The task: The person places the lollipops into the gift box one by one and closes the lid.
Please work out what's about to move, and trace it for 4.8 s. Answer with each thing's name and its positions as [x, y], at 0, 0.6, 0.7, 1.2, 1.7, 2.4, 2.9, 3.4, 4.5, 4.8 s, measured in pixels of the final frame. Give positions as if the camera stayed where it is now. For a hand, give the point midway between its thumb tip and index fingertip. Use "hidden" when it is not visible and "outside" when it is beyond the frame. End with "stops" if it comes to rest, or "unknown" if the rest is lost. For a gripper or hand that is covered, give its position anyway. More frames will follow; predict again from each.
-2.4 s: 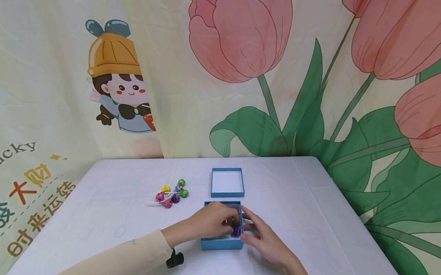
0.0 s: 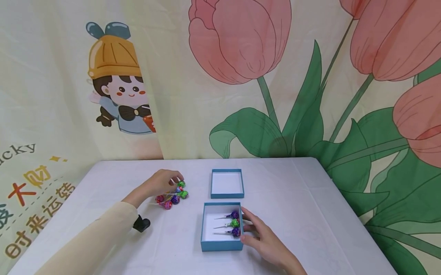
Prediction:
green lollipop: [181, 185] [182, 183] [183, 183] [185, 182] [186, 179] [202, 183] [214, 191] [224, 205] [234, 229] [234, 232]
left hand: [171, 183] [173, 181] [173, 180] [174, 180] [176, 178] [190, 182] [202, 189] [212, 203] [221, 226] [222, 229]

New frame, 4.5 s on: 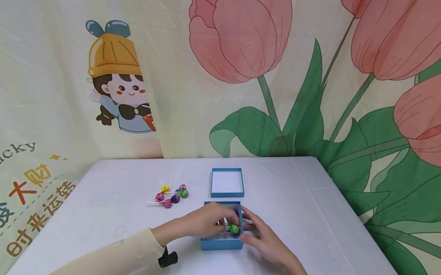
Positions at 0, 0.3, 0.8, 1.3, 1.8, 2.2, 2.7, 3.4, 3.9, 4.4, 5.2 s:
green lollipop: [234, 228] [234, 231] [234, 234] stops
left hand: [221, 225] [222, 228] [222, 231] [223, 233] [223, 234] [223, 235] [218, 222] [191, 184] [172, 179] [161, 180] [157, 187]

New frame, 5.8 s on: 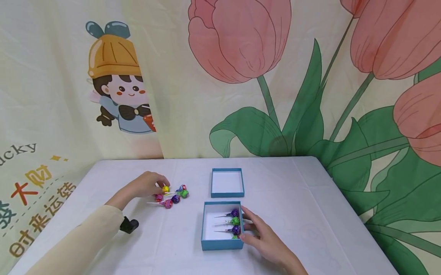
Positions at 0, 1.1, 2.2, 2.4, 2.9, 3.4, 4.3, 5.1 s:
yellow lollipop: [165, 189] [191, 183] [222, 200] [225, 203] [230, 209] [229, 217] stops
left hand: [157, 189] [181, 182] [211, 199] [214, 201] [219, 207] [219, 214] stops

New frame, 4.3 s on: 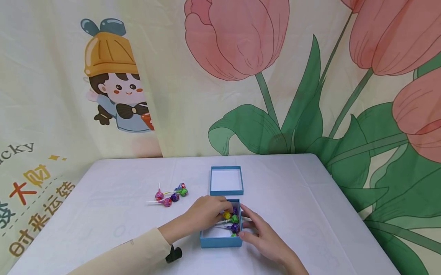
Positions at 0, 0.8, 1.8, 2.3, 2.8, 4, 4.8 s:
left hand: [218, 212] [218, 210] [189, 177] [175, 174] [171, 178] [172, 185] [174, 180]

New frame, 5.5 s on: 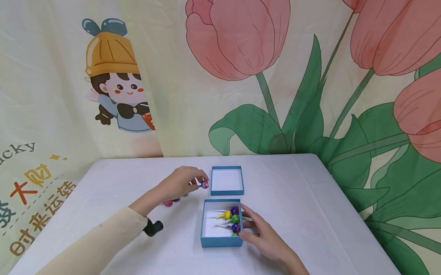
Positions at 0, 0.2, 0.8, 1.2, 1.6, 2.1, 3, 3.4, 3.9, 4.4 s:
blue and pink lollipop: [205, 184] [210, 188] [225, 204] [229, 213] [230, 218] [229, 222] stops
left hand: [193, 183] [199, 187] [213, 203] [216, 210] [216, 216] [216, 219] [217, 216] [217, 217] [218, 217] [212, 203]

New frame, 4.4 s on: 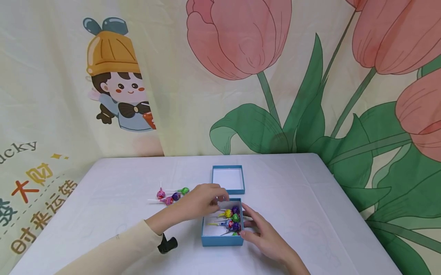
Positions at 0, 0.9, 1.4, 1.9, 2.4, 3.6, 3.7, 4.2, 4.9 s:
green lollipop: [185, 191] [185, 191] [185, 191] [185, 191] [184, 191] [192, 184] [195, 184] [208, 190] [223, 206]
left hand: [213, 203] [180, 178] [175, 181] [175, 186] [174, 187] [180, 183] [182, 183] [196, 188] [211, 202]

